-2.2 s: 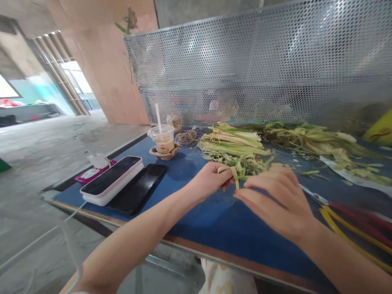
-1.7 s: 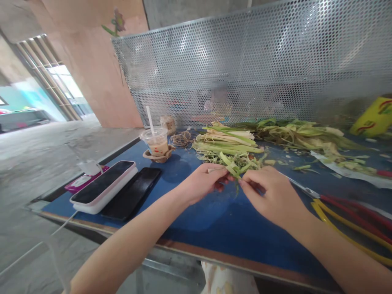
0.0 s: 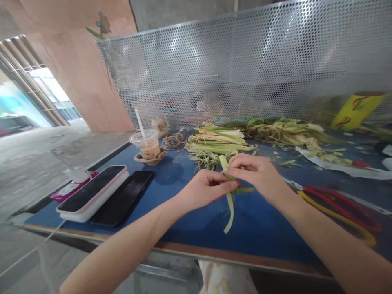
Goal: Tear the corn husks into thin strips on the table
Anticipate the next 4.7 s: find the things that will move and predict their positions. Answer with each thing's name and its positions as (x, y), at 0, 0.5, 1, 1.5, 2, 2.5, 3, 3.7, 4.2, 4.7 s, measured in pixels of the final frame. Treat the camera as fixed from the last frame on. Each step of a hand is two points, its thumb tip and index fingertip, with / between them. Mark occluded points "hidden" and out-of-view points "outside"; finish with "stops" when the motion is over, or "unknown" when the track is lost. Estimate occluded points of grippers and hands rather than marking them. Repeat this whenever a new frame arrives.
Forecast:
knotted green corn husk strips: (230, 186) (228, 178) (230, 179) (228, 174) (228, 171) (234, 166) (228, 174) (225, 174) (223, 174) (229, 176)
left hand: (239, 185)/(233, 198) (232, 182)/(231, 188) (231, 185)/(233, 195) (225, 181)/(215, 161) (225, 177)/(214, 157) (225, 179)/(217, 166) (235, 182)/(237, 183) (235, 188)/(232, 182) (231, 181)/(222, 185) (229, 182)/(234, 186)
right hand: (226, 170)/(230, 178) (231, 183)/(230, 181) (232, 184)/(227, 173) (226, 180)/(228, 181) (228, 172)/(229, 169) (234, 163)/(235, 165) (228, 169)/(227, 174) (232, 169)/(228, 165) (234, 180)/(234, 184) (242, 176)/(235, 176)

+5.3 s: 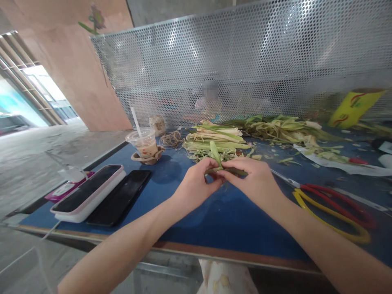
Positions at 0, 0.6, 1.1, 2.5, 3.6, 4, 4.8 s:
knotted green corn husk strips: (219, 168) (221, 170) (223, 169) (220, 173) (227, 177) (226, 172) (228, 166)
left hand: (223, 179)/(219, 172) (229, 191)/(216, 167) (222, 176)/(216, 159) (229, 178)/(221, 182) (239, 191)/(230, 192) (225, 175)/(228, 178) (219, 172)/(216, 181)
right hand: (221, 171)/(219, 167) (220, 172)/(224, 173) (224, 172)/(226, 172) (236, 171)/(227, 176) (225, 171)/(228, 173) (228, 168)/(224, 166) (227, 170)/(231, 169)

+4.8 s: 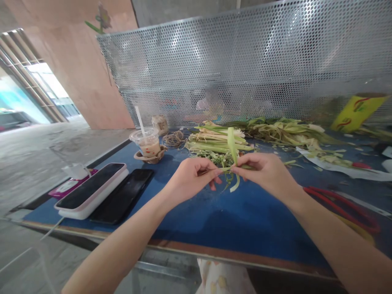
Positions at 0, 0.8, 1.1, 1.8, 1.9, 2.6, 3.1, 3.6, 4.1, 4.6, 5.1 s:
knotted green corn husk strips: (232, 167) (222, 169) (219, 165) (222, 167) (223, 169) (221, 169) (223, 170) (220, 169) stops
left hand: (223, 172)/(220, 182) (228, 174)/(231, 171) (221, 165)/(225, 158) (228, 169)/(228, 179) (229, 173)/(228, 176) (224, 165)/(225, 173) (233, 173)/(230, 179) (227, 167)/(231, 170) (223, 161)/(230, 164) (225, 172)/(227, 164) (226, 172)/(224, 166)
right hand: (231, 171)/(234, 171) (229, 177)/(231, 146) (229, 171)/(229, 168) (229, 178)/(234, 187) (229, 178)/(237, 189) (234, 178)/(245, 191) (226, 170)/(225, 173) (243, 166)/(235, 155) (228, 186)/(225, 190) (231, 168)/(229, 167) (231, 168)/(237, 153)

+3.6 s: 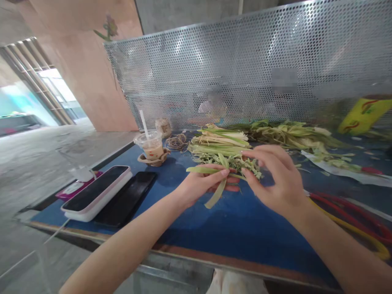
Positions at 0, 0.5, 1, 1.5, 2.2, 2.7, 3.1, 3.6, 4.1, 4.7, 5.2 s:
knotted green corn husk strips: (224, 173) (224, 172) (225, 168) (225, 170) (227, 172) (227, 172) (227, 177) (229, 184) (231, 186) (231, 189) (229, 189)
left hand: (231, 171)/(235, 174) (226, 165)/(234, 168) (229, 176)/(231, 168) (230, 176)/(228, 169) (229, 183)/(232, 182) (231, 174)/(230, 185) (231, 175)/(231, 186) (235, 185)/(230, 198) (236, 190)/(232, 206) (229, 191)/(240, 194) (224, 198)/(230, 203)
right hand: (247, 170)/(239, 158) (231, 190)/(228, 194) (235, 172)/(233, 171) (234, 172)/(241, 157) (231, 177)/(236, 181) (228, 181)/(235, 178) (240, 173)/(236, 177) (237, 182)/(229, 185) (237, 178)/(226, 162) (243, 189)/(234, 192) (239, 189)/(232, 194)

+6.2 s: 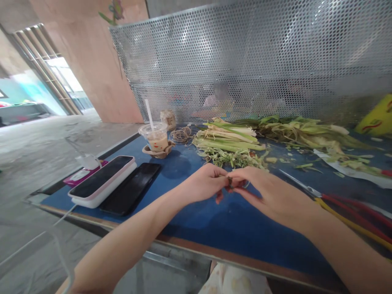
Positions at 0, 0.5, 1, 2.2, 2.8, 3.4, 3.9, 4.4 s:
knotted green corn husk strips: (231, 182) (233, 166) (235, 167) (240, 164) (235, 159) (244, 170) (254, 166) (252, 166)
left hand: (231, 182)/(233, 194) (221, 169)/(227, 171) (226, 153)/(236, 166) (249, 180)/(244, 170) (231, 160)/(225, 151) (236, 176)/(246, 160) (237, 172)/(249, 156) (241, 175)/(238, 145)
right hand: (240, 189)/(227, 180) (234, 182)/(236, 191) (236, 179)/(233, 183) (245, 180)/(252, 195) (248, 180)/(257, 199) (236, 178)/(234, 164) (245, 174)/(242, 154) (243, 175)/(246, 147)

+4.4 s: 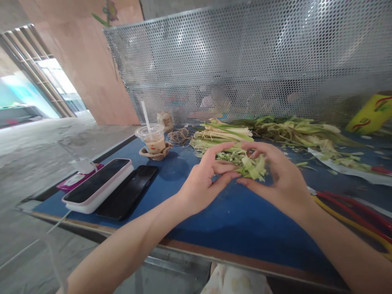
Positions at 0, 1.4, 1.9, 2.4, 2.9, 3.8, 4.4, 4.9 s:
knotted green corn husk strips: (249, 167) (244, 170) (242, 175) (241, 170) (239, 167) (238, 171) (240, 172) (240, 166)
left hand: (238, 176)/(235, 146) (237, 162)/(235, 172) (228, 165)/(226, 176) (238, 178)/(230, 155) (247, 178)/(239, 171) (243, 174)/(238, 176) (239, 173)/(238, 182) (236, 177)/(226, 159)
right hand: (240, 175)/(242, 148) (236, 174)/(232, 172) (236, 171)/(234, 177) (237, 172)/(236, 175) (236, 168)/(234, 176) (240, 167)/(230, 158) (245, 157)/(231, 161) (232, 174)/(232, 178)

